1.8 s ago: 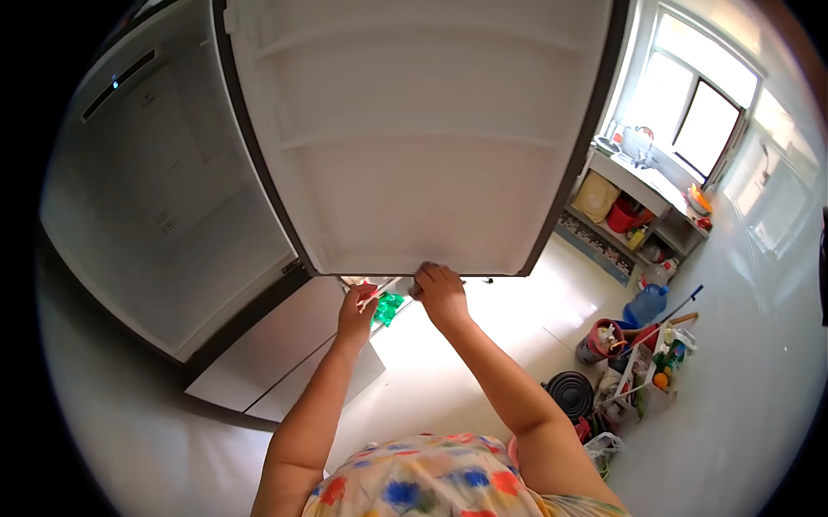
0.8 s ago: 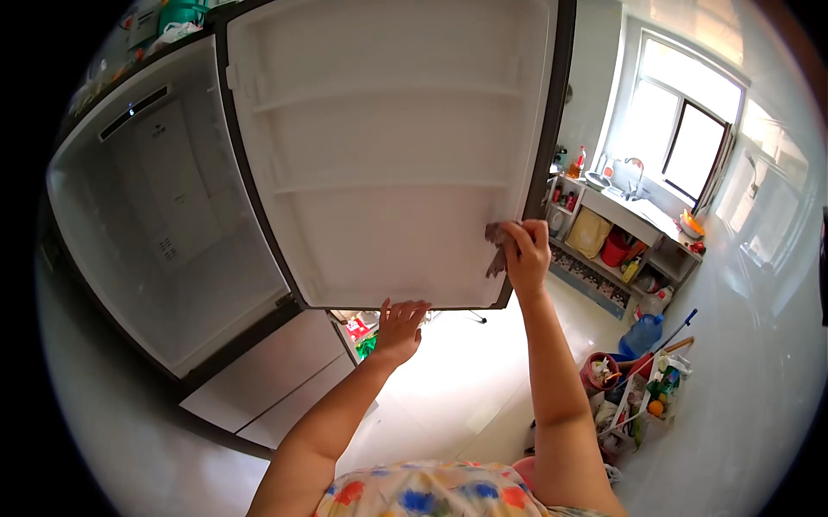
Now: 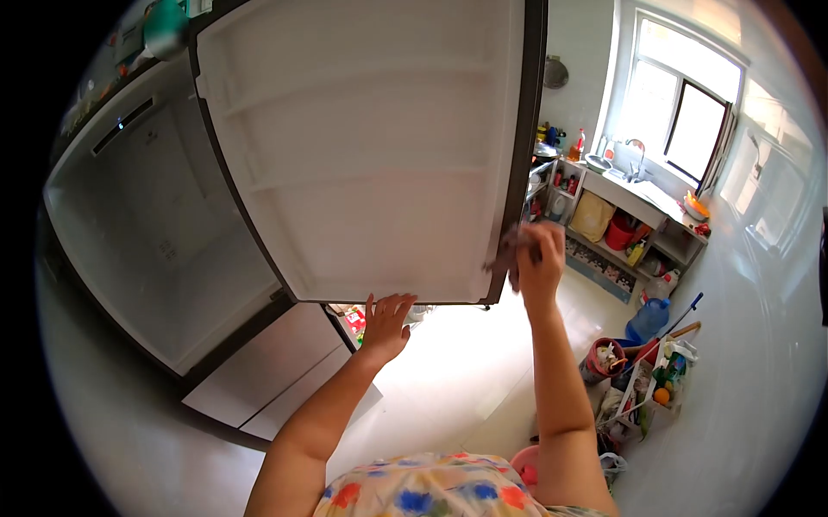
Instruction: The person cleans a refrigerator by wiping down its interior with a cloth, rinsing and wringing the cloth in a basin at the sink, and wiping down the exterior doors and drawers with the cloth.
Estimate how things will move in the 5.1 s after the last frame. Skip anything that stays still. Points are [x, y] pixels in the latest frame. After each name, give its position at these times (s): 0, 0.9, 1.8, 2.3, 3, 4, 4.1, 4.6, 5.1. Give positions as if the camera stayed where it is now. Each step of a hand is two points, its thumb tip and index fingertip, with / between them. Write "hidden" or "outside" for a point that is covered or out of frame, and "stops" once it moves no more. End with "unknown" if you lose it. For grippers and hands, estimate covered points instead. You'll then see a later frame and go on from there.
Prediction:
large silver refrigerator door: [369, 140] [370, 137] [415, 139] [385, 175] [143, 272] [267, 354] stops
purple-gray cleaning cloth: [510, 252] [492, 274] [500, 347] [400, 487] [217, 444] [237, 346] [236, 357] [255, 385] [270, 380]
left hand: [406, 327]/[414, 298] [404, 324]/[416, 294] [379, 385]/[380, 351] [310, 506]/[270, 458] [147, 447]/[130, 422] [169, 387]/[160, 383] [180, 398]/[173, 392] [200, 405]/[195, 403] [218, 415]/[213, 411]
right hand: [526, 242]/[528, 230] [493, 273]/[493, 265] [518, 315]/[532, 281] [416, 460]/[403, 455] [210, 425]/[203, 418] [239, 356]/[233, 346] [234, 368]/[228, 361] [258, 397]/[252, 394] [273, 391]/[265, 385]

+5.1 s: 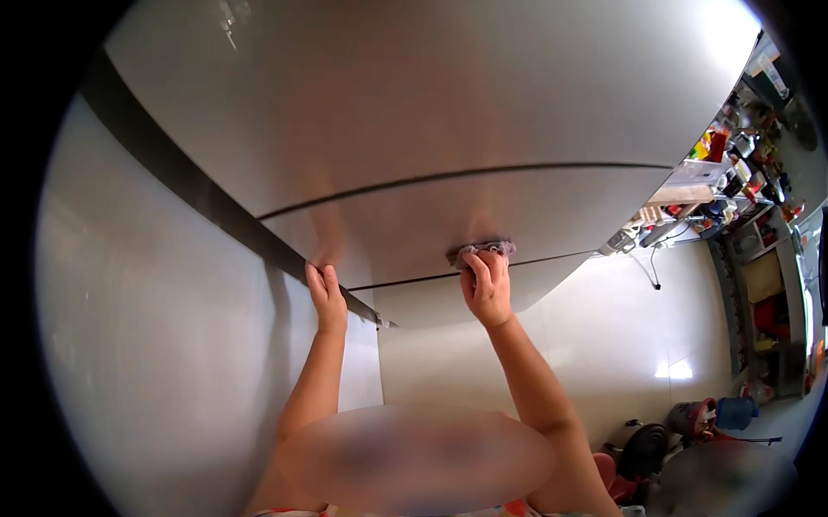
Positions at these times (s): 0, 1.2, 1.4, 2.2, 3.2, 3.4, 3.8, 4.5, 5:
purple-gray cleaning cloth: [480, 252] [397, 306] [412, 308] [373, 288] [438, 265] [533, 263] [564, 271] [390, 344] [494, 277]
small silver freezer door: [446, 301] [446, 301] [446, 301] [446, 301] [446, 301] [446, 301] [455, 313] [482, 313] [454, 313]
left hand: [327, 265]/[319, 250] [340, 301]/[337, 272] [346, 304]/[345, 275] [337, 306]/[342, 277] [351, 300]/[339, 280] [361, 296]/[345, 280] [367, 334]/[350, 318] [380, 362]/[361, 349] [375, 354]/[358, 340]
right hand: [468, 271]/[466, 255] [385, 320]/[381, 318] [402, 322]/[398, 318] [372, 310]/[361, 304] [429, 284]/[424, 271] [511, 268]/[521, 256] [565, 277]/[573, 267] [371, 376]/[368, 364] [497, 289]/[495, 287]

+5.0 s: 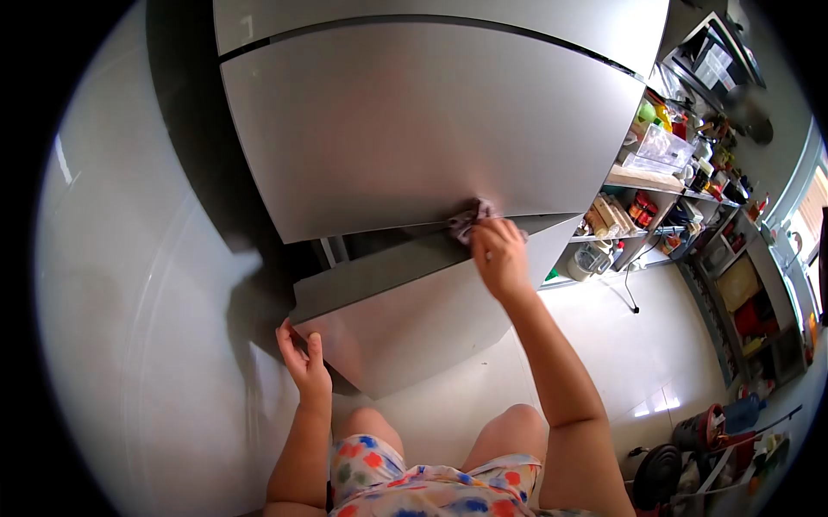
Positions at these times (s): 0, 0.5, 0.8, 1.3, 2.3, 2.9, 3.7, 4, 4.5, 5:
purple-gray cleaning cloth: [475, 220] [562, 226] [484, 238] [547, 245] [351, 308] [530, 266] [367, 337] [380, 304] [335, 302] [394, 332]
small silver freezer door: [420, 313] [416, 305] [421, 291] [433, 279] stops
left hand: [314, 335]/[293, 317] [307, 309]/[290, 291] [304, 273]/[291, 257] [302, 265]/[289, 252] [306, 265]/[291, 250] [318, 283]/[301, 267] [307, 314]/[316, 302] [313, 324]/[324, 318] [302, 322]/[307, 314] [390, 346]/[390, 330]
right hand: [479, 237]/[477, 233] [564, 232]/[571, 220] [473, 242]/[478, 234] [547, 244]/[551, 240] [343, 321]/[338, 313] [529, 267]/[535, 259] [365, 355]/[357, 349] [380, 320]/[373, 315] [330, 326]/[323, 318] [400, 333]/[401, 311]

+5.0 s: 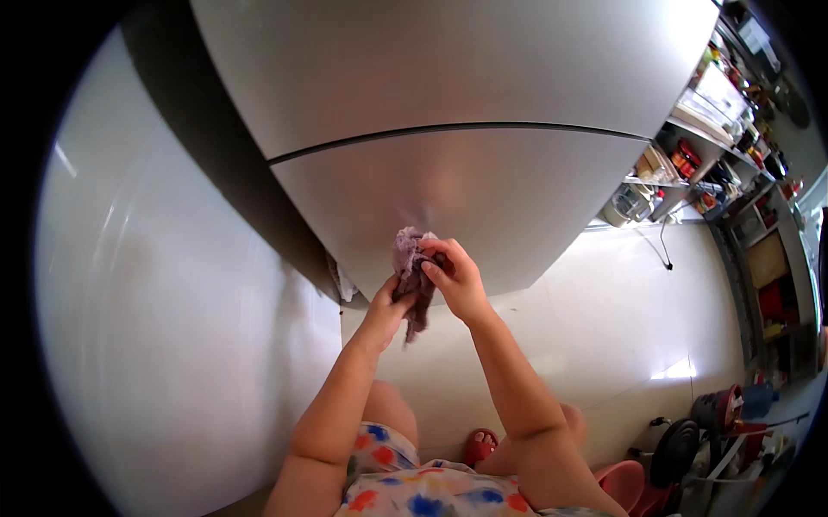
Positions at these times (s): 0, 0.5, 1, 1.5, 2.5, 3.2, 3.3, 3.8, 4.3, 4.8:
purple-gray cleaning cloth: [414, 271] [558, 228] [574, 213] [505, 265] [486, 264] [649, 24] [696, 13] [700, 5] hidden hidden
left hand: [409, 289]/[410, 270] [454, 258]/[449, 238] [433, 271]/[418, 234] unknown
right hand: [422, 273]/[423, 244] [556, 226]/[574, 209] [567, 203]/[595, 199] [517, 261]/[519, 262] [497, 258]/[488, 248] [622, 22]/[660, 1] outside/[712, 7] [714, 29]/outside unknown

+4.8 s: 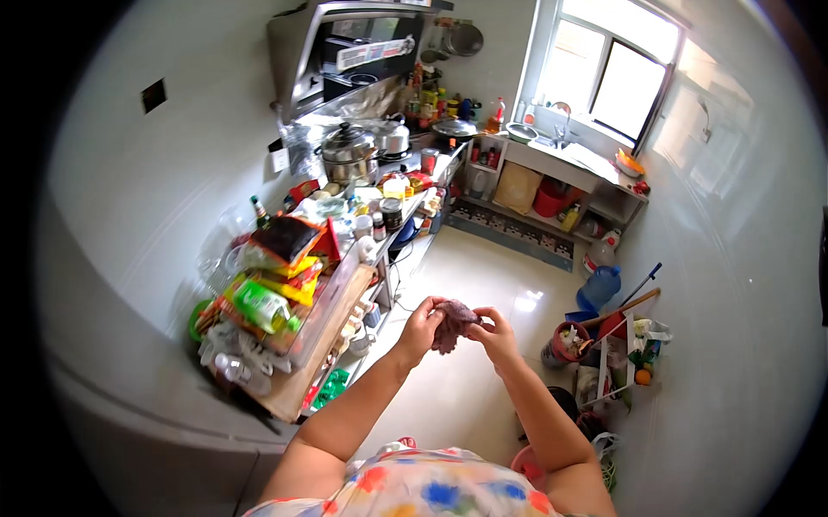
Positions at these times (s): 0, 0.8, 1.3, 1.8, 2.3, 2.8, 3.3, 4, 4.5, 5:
purple-gray cleaning cloth: [452, 322] [541, 173] [548, 138] [530, 122] [521, 114] [527, 104] [541, 114] [548, 124] [545, 123] [537, 116]
metal basin with green exterior: [521, 132] [521, 132] [521, 132] [521, 132] [522, 131] [533, 125] [562, 126] [567, 129] [564, 123] [553, 122]
left hand: [442, 309]/[451, 306] [534, 176]/[536, 172] [548, 137]/[550, 137] [527, 125]/[527, 123] [517, 118]/[516, 117] [525, 108]/[525, 107] [539, 117]/[540, 117] [546, 126]/[544, 127] [544, 125]/[543, 126] [534, 118]/[534, 119]
right hand: [467, 324]/[470, 314] [548, 174]/[543, 176] [553, 142]/[549, 142] [544, 135]/[541, 139] [529, 140]/[527, 143] [538, 135]/[537, 137] [567, 136]/[568, 139] [574, 138]/[576, 141] [572, 130]/[575, 134] [560, 133]/[559, 134]

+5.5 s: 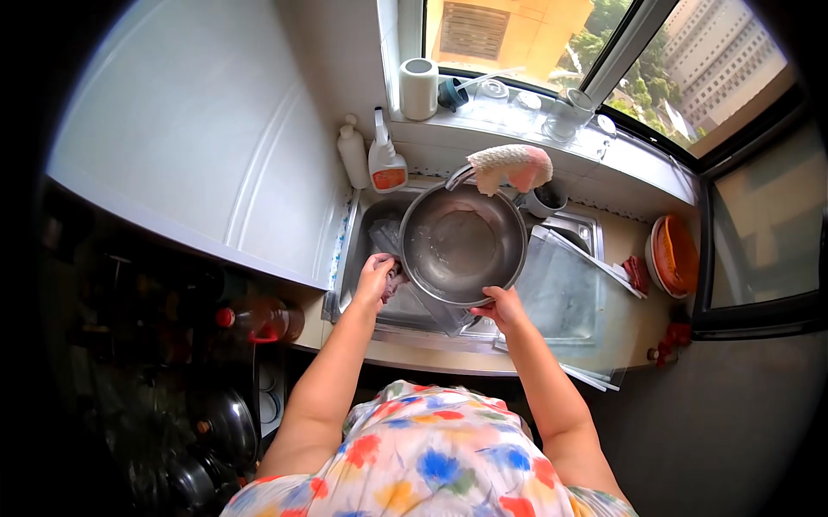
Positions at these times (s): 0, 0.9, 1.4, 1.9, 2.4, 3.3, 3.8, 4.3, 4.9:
purple-gray cleaning cloth: [393, 279] [417, 282] [575, 284] [631, 250] [625, 239] stops
metal basin with green exterior: [463, 243] [471, 269] [577, 284] [637, 246] [629, 235] stops
gray scouring pad: [550, 194] [550, 194] [550, 194] [550, 194] [550, 194] [539, 189] [547, 188] [557, 185] [582, 173]
left hand: [391, 257]/[392, 256] [416, 271]/[418, 260] [571, 278]/[573, 256] [552, 256]/[554, 252] [550, 251]/[549, 249] [552, 218]/[554, 200] [543, 208]/[543, 200] [541, 211]/[538, 210] [549, 214]/[551, 200]
right hand: [485, 288]/[483, 280] [517, 297]/[526, 269] [562, 332]/[555, 327] [625, 263]/[616, 261] [620, 252]/[612, 251] [549, 198]/[547, 197] [558, 197]/[558, 197] [575, 181]/[573, 182] [603, 180]/[599, 180]

